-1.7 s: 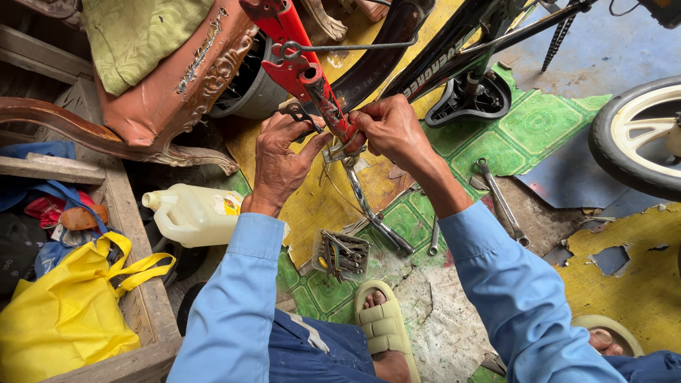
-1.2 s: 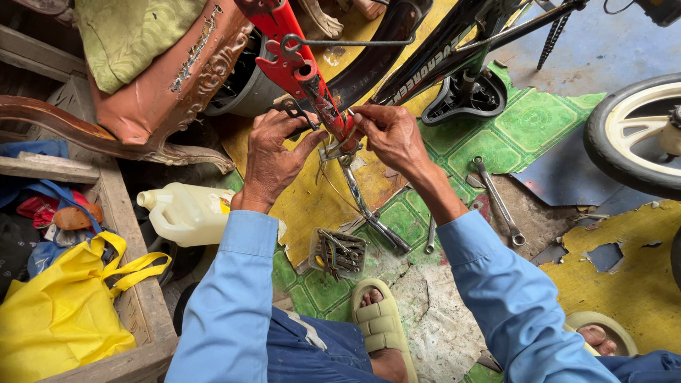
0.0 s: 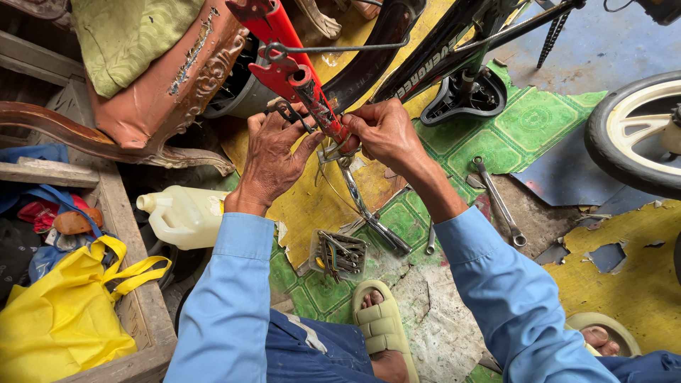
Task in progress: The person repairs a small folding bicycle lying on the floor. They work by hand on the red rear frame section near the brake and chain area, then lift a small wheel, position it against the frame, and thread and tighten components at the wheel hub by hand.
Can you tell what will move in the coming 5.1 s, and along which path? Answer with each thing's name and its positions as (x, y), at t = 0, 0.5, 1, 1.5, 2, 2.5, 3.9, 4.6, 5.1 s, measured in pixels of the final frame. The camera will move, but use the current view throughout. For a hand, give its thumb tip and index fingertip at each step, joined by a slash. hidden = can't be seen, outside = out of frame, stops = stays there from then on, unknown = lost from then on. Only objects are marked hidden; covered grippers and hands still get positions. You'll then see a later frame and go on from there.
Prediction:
right hand: (345, 116)/(340, 127) (352, 116)/(346, 110) (345, 121)/(342, 115) (345, 116)/(341, 131) (352, 120)/(347, 113) (352, 124)/(345, 112) (353, 125)/(348, 112) (348, 117)/(342, 124) (354, 115)/(349, 115)

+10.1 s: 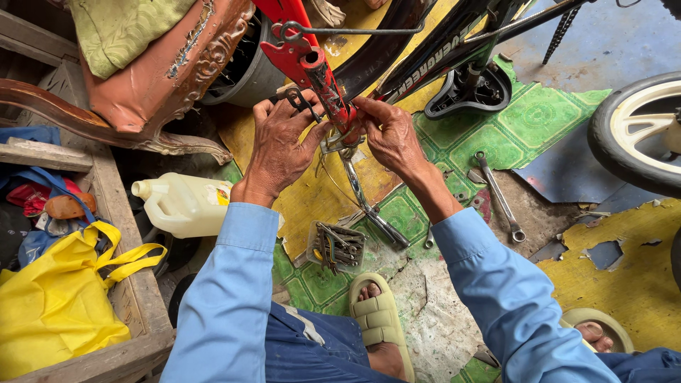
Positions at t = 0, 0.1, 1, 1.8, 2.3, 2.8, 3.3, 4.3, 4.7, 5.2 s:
small silver wrench: hidden hidden (356, 105) (386, 139) (395, 131) (387, 114) (376, 122) (358, 128) (364, 125) (371, 117)
right hand: (364, 116)/(348, 98) (366, 116)/(349, 97) (359, 100)/(350, 107) (388, 119)/(379, 132) (401, 156)/(396, 109) (384, 114)/(377, 100) (368, 123)/(365, 100) (359, 130)/(352, 125) (370, 133)/(366, 129) (373, 120)/(369, 113)

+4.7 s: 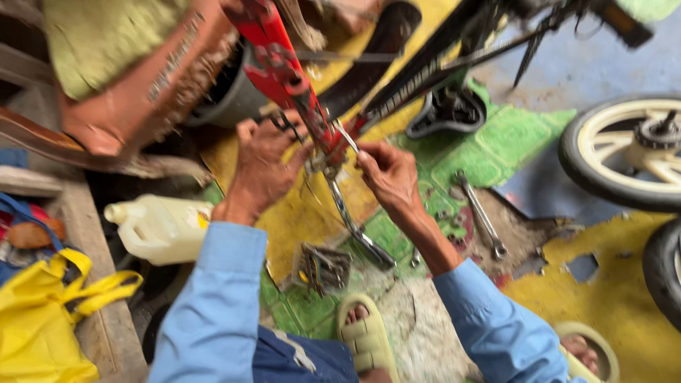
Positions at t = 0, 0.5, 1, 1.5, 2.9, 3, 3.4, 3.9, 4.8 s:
red and black bicycle frame: (355, 126) (358, 114) (359, 116) (354, 127) (357, 118) stops
small silver wrench: (352, 145) (359, 137) (356, 137) (349, 149) (347, 147) (348, 145) (358, 131) (355, 131) (356, 149)
left hand: (312, 149)/(311, 134) (316, 140)/(317, 122) (316, 143)/(317, 125) (314, 148)/(315, 132) (318, 142)/(318, 125) stops
right hand: (359, 153)/(354, 149) (362, 140)/(357, 132) (359, 140)/(352, 133) (355, 153)/(347, 145) (345, 147)/(341, 149) (350, 149)/(345, 151) (361, 139)/(355, 130) (355, 137)/(351, 121) (357, 144)/(349, 135)

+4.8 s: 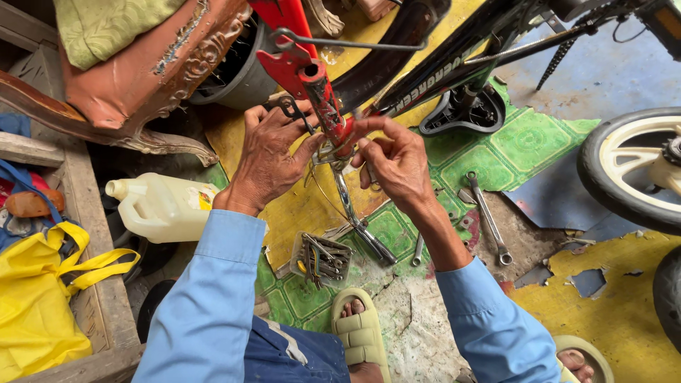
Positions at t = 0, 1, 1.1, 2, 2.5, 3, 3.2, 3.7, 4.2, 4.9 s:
small silver wrench: (360, 149) (363, 132) (358, 131) (352, 132) (364, 127) (355, 130) stops
left hand: (322, 139)/(326, 122) (323, 140)/(325, 123) (323, 140)/(326, 124) (324, 141)/(328, 126) (325, 141)/(327, 127) (321, 149)/(325, 127) (313, 147)/(321, 125) (310, 148)/(319, 129) (319, 144)/(322, 127) (321, 144)/(319, 126)
right hand: (361, 144)/(354, 133) (364, 137)/(358, 117) (360, 135)/(353, 116) (356, 136)/(346, 125) (369, 135)/(361, 116) (364, 141)/(346, 115) (364, 143)/(344, 115) (356, 133)/(345, 127) (359, 137)/(347, 119) (358, 139)/(344, 118)

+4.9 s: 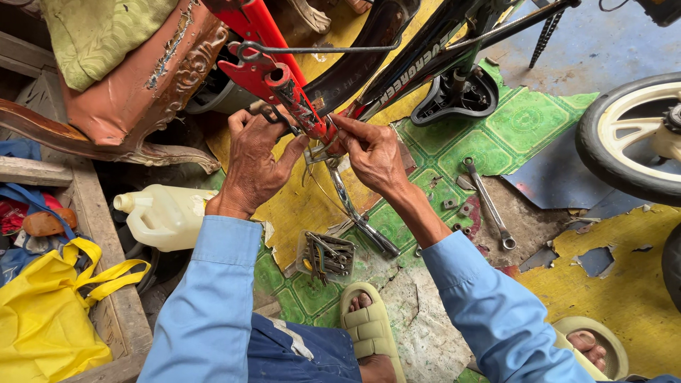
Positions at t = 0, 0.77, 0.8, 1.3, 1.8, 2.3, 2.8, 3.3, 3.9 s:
left hand: (307, 141)/(304, 124) (307, 144)/(302, 129) (307, 144)/(301, 129) (308, 143)/(306, 127) (307, 144)/(304, 128) (306, 150)/(301, 126) (289, 135)/(297, 120) (307, 141)/(303, 122) (307, 146)/(305, 124)

